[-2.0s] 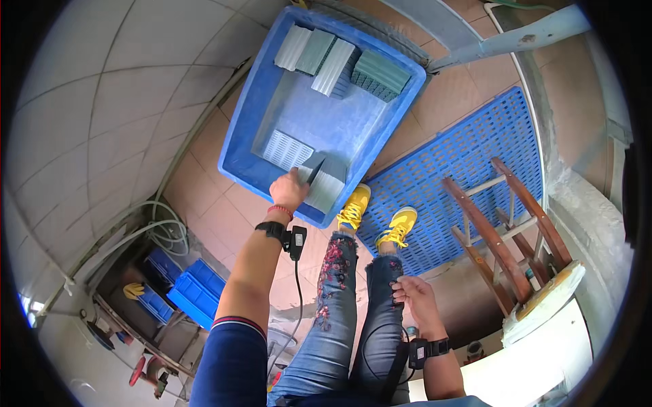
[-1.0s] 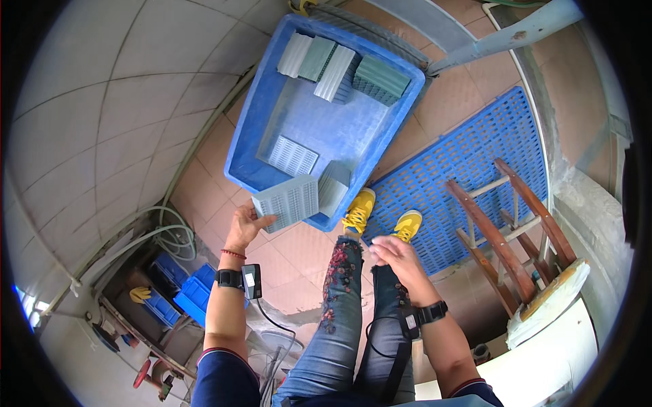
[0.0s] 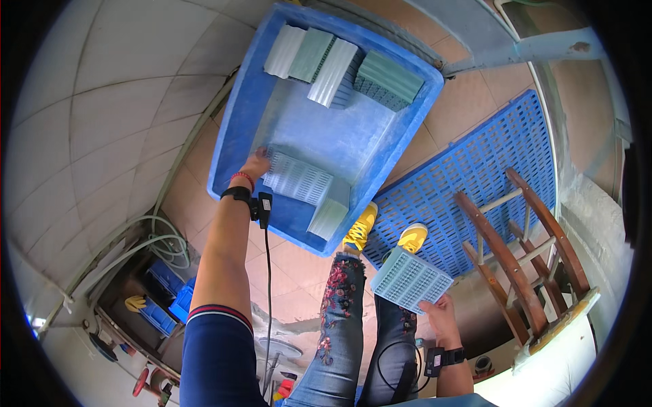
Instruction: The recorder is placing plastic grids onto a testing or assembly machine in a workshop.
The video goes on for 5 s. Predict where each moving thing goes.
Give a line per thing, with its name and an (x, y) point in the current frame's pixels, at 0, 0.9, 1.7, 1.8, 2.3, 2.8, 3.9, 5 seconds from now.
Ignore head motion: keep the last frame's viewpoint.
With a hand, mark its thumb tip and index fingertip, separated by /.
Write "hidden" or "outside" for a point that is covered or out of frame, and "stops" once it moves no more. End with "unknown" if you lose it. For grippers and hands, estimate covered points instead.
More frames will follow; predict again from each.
thin stack of light blue slotted panels: (412, 281) (404, 287) (409, 291) (409, 289) (404, 288) (403, 288) (438, 327) outside
thick stack of light blue slotted panels: (330, 212) (334, 205) (327, 195) (329, 195) (326, 194) (328, 192) (298, 318) hidden
few light blue slotted panels: (296, 177) (317, 194) hidden hidden hidden hidden hidden hidden
left hand: (264, 160)/(265, 148) (329, 228)/(295, 185) (330, 215)/(290, 182) (330, 217)/(290, 180) (328, 211)/(285, 175) (329, 210)/(293, 183) (252, 328)/(233, 258) unknown
right hand: (420, 305)/(423, 292) (413, 315)/(417, 299) (417, 318)/(421, 304) (417, 317)/(421, 303) (414, 316)/(417, 302) (413, 314)/(416, 300) (445, 360)/(451, 341) outside

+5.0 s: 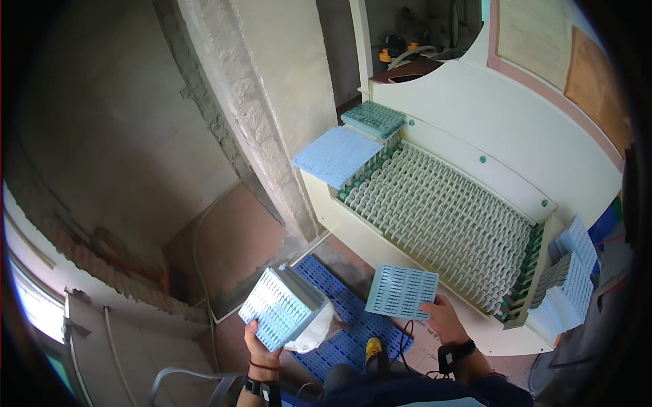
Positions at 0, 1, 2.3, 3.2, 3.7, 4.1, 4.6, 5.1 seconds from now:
thin stack of light blue slotted panels: (402, 292) (472, 280) (405, 192) (339, 125) stops
thick stack of light blue slotted panels: (280, 308) (342, 139) (335, 147) stops
wooden stool with white seat: (314, 328) (314, 328) (314, 328) (314, 328) (314, 328) (314, 328) (295, 321) (301, 321)
left hand: (253, 322)/(265, 302) (326, 130)/(333, 138) (379, 182)/(387, 179) (318, 119)/(304, 108) (304, 227)/(303, 220) (271, 316)/(268, 320) (274, 340)/(270, 348) (284, 346)/(290, 347)
right hand: (423, 309)/(417, 298) (477, 293)/(477, 287) (475, 266)/(464, 264) (493, 289)/(486, 290) (475, 297)/(468, 298) (451, 307)/(443, 308) (410, 333)/(403, 336) (421, 327)/(415, 332)

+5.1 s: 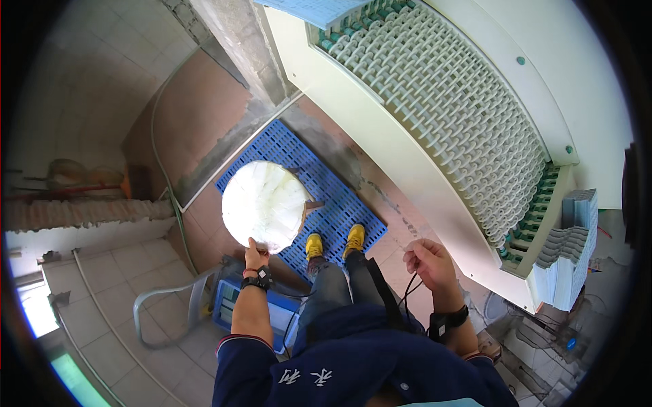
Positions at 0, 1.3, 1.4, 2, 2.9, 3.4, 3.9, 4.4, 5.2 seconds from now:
wooden stool with white seat: (266, 207) (317, 208) (317, 208) hidden hidden hidden hidden hidden hidden
left hand: (250, 238)/(256, 238) (356, 97)/(357, 89) (368, 95)/(372, 86) (333, 87)/(340, 81) (360, 85)/(365, 82) (349, 120)/(353, 117) (235, 185)/(242, 183) (245, 184)/(253, 184) (276, 108)/(279, 103)
right hand: (419, 245)/(411, 249) (484, 189)/(476, 188) (486, 186)/(478, 185) (425, 140)/(416, 140) (507, 374)/(510, 366) (359, 294)/(360, 288) (332, 261)/(331, 257) (334, 252)/(332, 247) (457, 239)/(455, 237)

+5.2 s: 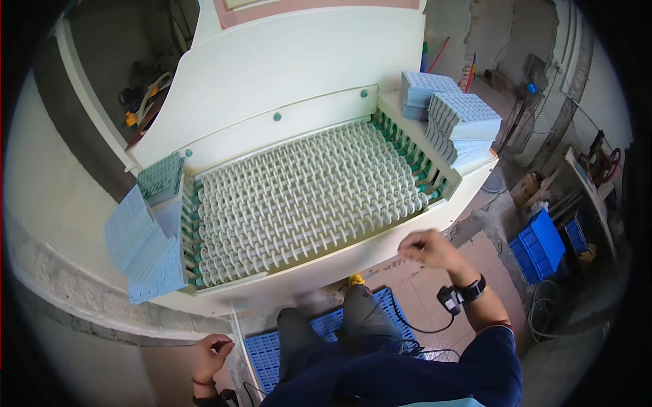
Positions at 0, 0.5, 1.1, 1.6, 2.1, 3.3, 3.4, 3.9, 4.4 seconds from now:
light blue grid panel with round cells: hidden (468, 108) (471, 107) (470, 109) (483, 107) (292, 263) (293, 262) (296, 264) (271, 266)
left hand: (233, 347)/(230, 343) (236, 271)/(233, 269) (237, 267)/(231, 263) (236, 267)/(231, 263) (235, 266)/(231, 262) (234, 269)/(232, 267) (234, 269)/(232, 267) (234, 269)/(231, 266) (229, 292)/(238, 284)
right hand: (405, 252)/(404, 252) (462, 119)/(473, 129) (486, 116)/(484, 132) (484, 115)/(485, 127) (497, 129)/(493, 135) (322, 281)/(322, 289) (322, 281)/(322, 289) (326, 282)/(324, 290) (304, 285)/(300, 291)

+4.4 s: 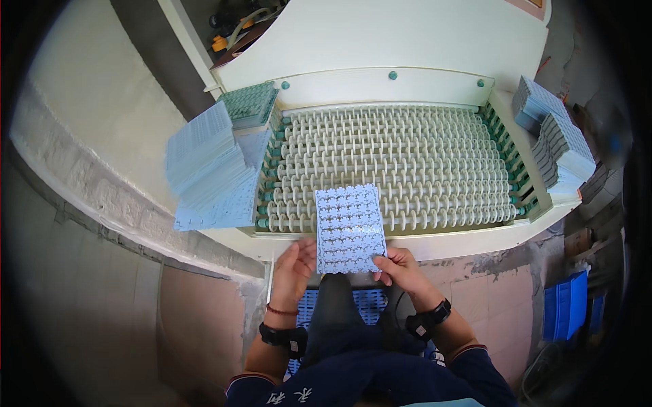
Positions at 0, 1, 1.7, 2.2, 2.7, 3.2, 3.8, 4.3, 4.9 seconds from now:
light blue grid panel with round cells: (350, 229) (336, 244) (342, 242) (345, 242) (349, 241) (370, 233) (404, 221) (443, 213) (478, 198)
light blue grid panel with round cells: hidden hidden hidden hidden hidden (311, 234) (306, 217) (302, 208) (304, 196)
light blue grid panel with round cells: hidden hidden hidden hidden hidden hidden (359, 214) (372, 205) (365, 191)
left hand: (293, 243)/(305, 237) (318, 262)/(326, 252) (311, 259)/(320, 254) (302, 255)/(314, 253) (307, 254)/(317, 257) (296, 241)/(307, 242) (320, 242)/(308, 215) (377, 260)/(375, 227) (335, 232)/(321, 200)
right hand: (376, 259)/(370, 263) (373, 259)/(373, 263) (369, 259)/(369, 260) (370, 261)/(370, 259) (372, 265)/(373, 259) (392, 256)/(390, 250) (427, 239)/(423, 236) (465, 233)/(461, 230) (497, 214)/(494, 213)

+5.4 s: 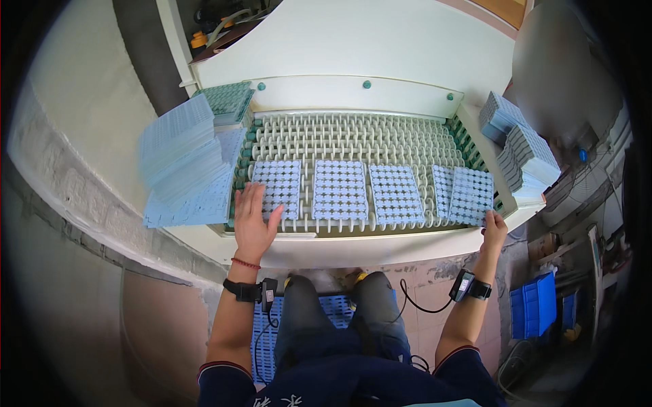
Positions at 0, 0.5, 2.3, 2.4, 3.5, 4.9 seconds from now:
light blue grid panel with round cells: (472, 196) (393, 166) (407, 206) (407, 206) (404, 210) (403, 212)
left hand: (279, 207)/(262, 186) (278, 203)/(260, 188) (271, 203)/(261, 196) (270, 203)/(261, 196) (267, 209)/(258, 206) (267, 205)/(258, 201)
right hand: (488, 210)/(485, 210) (418, 185)/(415, 185) (431, 232)/(426, 224) (431, 232)/(425, 224) (427, 234)/(424, 230) (427, 234)/(421, 230)

